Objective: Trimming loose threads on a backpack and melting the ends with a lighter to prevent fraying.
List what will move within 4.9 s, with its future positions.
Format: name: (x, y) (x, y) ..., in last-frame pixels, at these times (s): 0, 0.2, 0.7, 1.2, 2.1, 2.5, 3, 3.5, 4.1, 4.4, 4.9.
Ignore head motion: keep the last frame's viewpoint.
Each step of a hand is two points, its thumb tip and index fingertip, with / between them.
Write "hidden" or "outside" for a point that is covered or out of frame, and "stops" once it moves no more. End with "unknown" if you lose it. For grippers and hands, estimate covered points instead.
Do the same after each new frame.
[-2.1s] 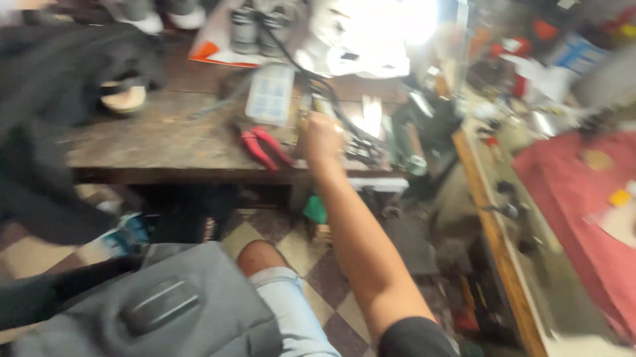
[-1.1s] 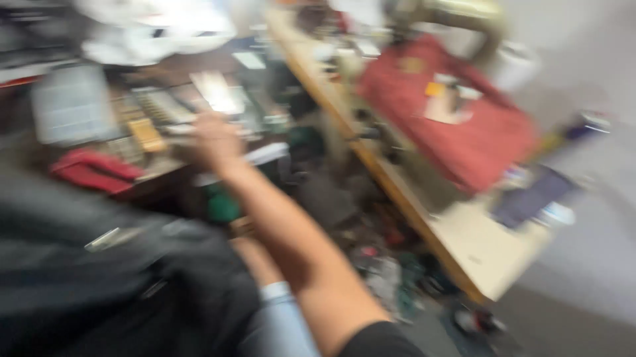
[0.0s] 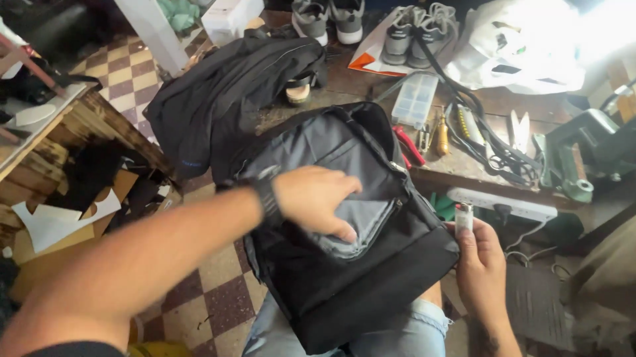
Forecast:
white lighter: (464, 219) (459, 215) (397, 203) (380, 226) (425, 235) (421, 235) (423, 234) (430, 232) (429, 232) (434, 239) (466, 227)
left hand: (353, 242)/(360, 200) (359, 277)/(379, 229) (361, 203)/(375, 189) (404, 191)/(405, 189) (429, 193)/(426, 199) (431, 193)/(426, 199) (432, 191)/(428, 199) (434, 193)/(426, 199) (435, 194)/(423, 199) (424, 196)/(433, 201) (419, 201)/(421, 211)
right hand: (465, 227)/(451, 225) (464, 222)/(468, 215) (390, 212)/(388, 197) (380, 223)/(384, 218) (427, 226)/(437, 226) (420, 228)/(427, 218) (422, 230)/(431, 215) (429, 226)/(436, 227) (431, 226)/(439, 225) (433, 243)/(440, 222) (463, 217)/(459, 203)

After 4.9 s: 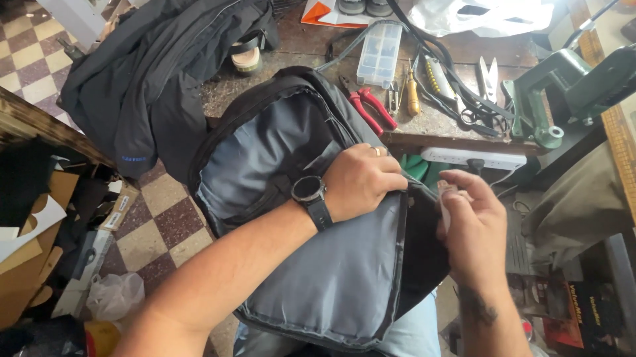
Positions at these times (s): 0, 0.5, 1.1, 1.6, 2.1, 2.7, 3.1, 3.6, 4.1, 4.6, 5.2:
black backpack with grey lining: (313, 213) (313, 212) (311, 216) (314, 205) (306, 201) (317, 211) (310, 213) (308, 210) (303, 212) stops
white lighter: (450, 200) (422, 197) (420, 164) hidden hidden (330, 269) (338, 274) (300, 322) (297, 299) stops
left hand: (398, 177)/(401, 187) (396, 171)/(396, 187) (387, 167)/(395, 174) (190, 185)/(187, 185) (210, 186)/(193, 171) (233, 256)/(209, 245) (266, 284)/(252, 315) (261, 286)/(258, 309) (263, 298)/(260, 308) (253, 310)/(273, 293) (249, 314)/(273, 291)
right hand: (446, 190)/(441, 175) (423, 202)/(421, 187) (417, 179)/(420, 159) (400, 190)/(374, 160) unknown

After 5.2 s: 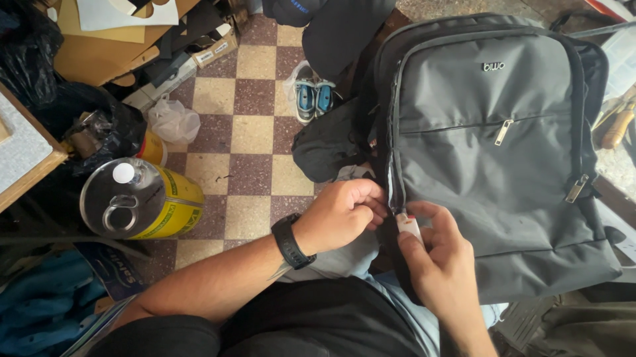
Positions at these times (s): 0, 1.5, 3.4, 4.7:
black backpack with grey lining: (492, 159) (493, 163) (489, 165) (463, 169)
white lighter: (409, 232) (406, 229) hidden (634, 213)
left hand: (360, 214)/(392, 210) (402, 185)/(391, 195) (378, 165)/(373, 140) (398, 40)/(418, 38)

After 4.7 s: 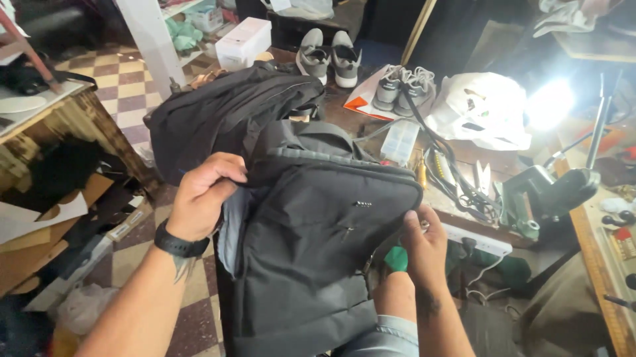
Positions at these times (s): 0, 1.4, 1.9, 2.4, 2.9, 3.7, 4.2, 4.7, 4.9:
black backpack with grey lining: (313, 243) (294, 232) (289, 242) (296, 236) (294, 239) (298, 239) (300, 238) (305, 240) (305, 242)
white lighter: (424, 226) hidden hidden hidden (385, 290) (378, 267) (372, 273) (378, 250) (369, 221)
left hand: (233, 185)/(240, 182) (286, 256)/(312, 238) (367, 281)/(352, 263) (351, 283)/(347, 273) (350, 280)/(359, 274) (361, 234)/(355, 234) (355, 229)/(348, 225) (352, 234)/(349, 230) (357, 238)/(357, 233)
right hand: (410, 216)/(408, 205) (347, 346)/(337, 344) outside (360, 332)/(349, 317) (359, 284)/(367, 269) (357, 259)/(363, 255) (360, 258)/(359, 249) (364, 237)/(365, 227) (355, 212)/(363, 203)

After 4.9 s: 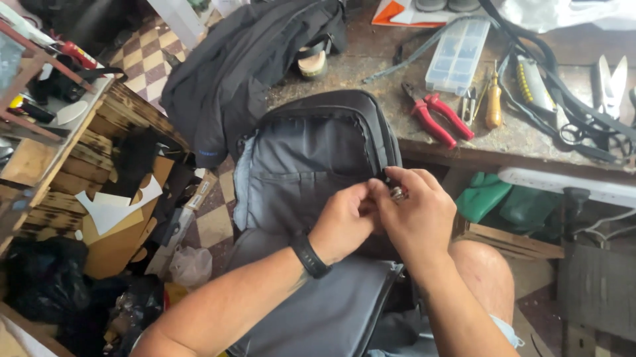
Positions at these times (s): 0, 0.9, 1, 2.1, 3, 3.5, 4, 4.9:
black backpack with grey lining: (318, 228) (311, 232) (308, 231) (300, 243) (298, 239) (306, 231) (312, 235) (307, 249)
white lighter: (397, 194) (371, 226) (383, 220) (381, 186) (389, 183) (394, 213) (464, 202) (448, 194)
left hand: (389, 213)/(389, 205) (345, 159)/(341, 163) (346, 162)/(342, 166) (322, 187)/(326, 195) (325, 188)/(328, 193) (278, 161)/(274, 181) (315, 190)/(313, 212) (263, 178)/(271, 160)
right hand: (377, 184)/(387, 170) (365, 199)/(361, 192) (365, 191)/(366, 181) (339, 189)/(341, 186) (347, 185)/(350, 178) (357, 211)/(359, 196) (425, 201)/(428, 189) (405, 199)/(414, 216)

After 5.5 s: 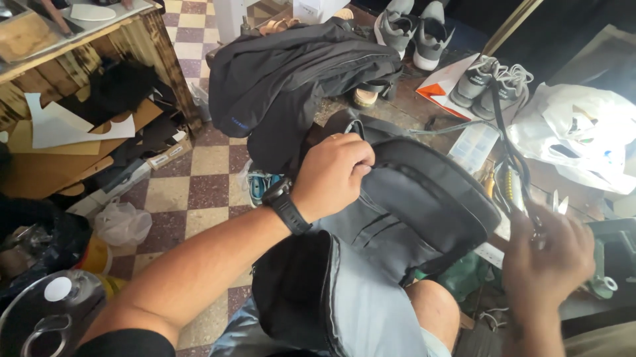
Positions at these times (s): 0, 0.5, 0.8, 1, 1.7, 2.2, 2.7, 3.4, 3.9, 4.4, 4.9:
black backpack with grey lining: (373, 238) (363, 242) (373, 242) (369, 235) (357, 228) (350, 224) (349, 226) (348, 229) (358, 229) (348, 227) (346, 228)
white lighter: (538, 238) (461, 330) (451, 339) (436, 310) (417, 310) (417, 301) (406, 298) (413, 310) (423, 309) (413, 295) (408, 312)
left hand: (361, 166)/(364, 169) (367, 319)/(414, 259) (363, 257)/(374, 263) (345, 184)/(355, 181) (405, 269)/(401, 265) (394, 265)/(398, 268) (395, 270)/(394, 266) (384, 264)/(388, 272) (396, 271)/(395, 281) (391, 268)/(396, 268) (406, 264)/(405, 265)
right hand: (520, 208)/(530, 205) (448, 306)/(444, 295) (436, 316)/(431, 305) (422, 295)/(414, 284) (396, 291)/(394, 286) (398, 289)/(397, 285) (392, 281)/(398, 280) (395, 291)/(394, 302) (409, 289)/(400, 287) (392, 284)/(392, 284) (398, 283)/(392, 280)

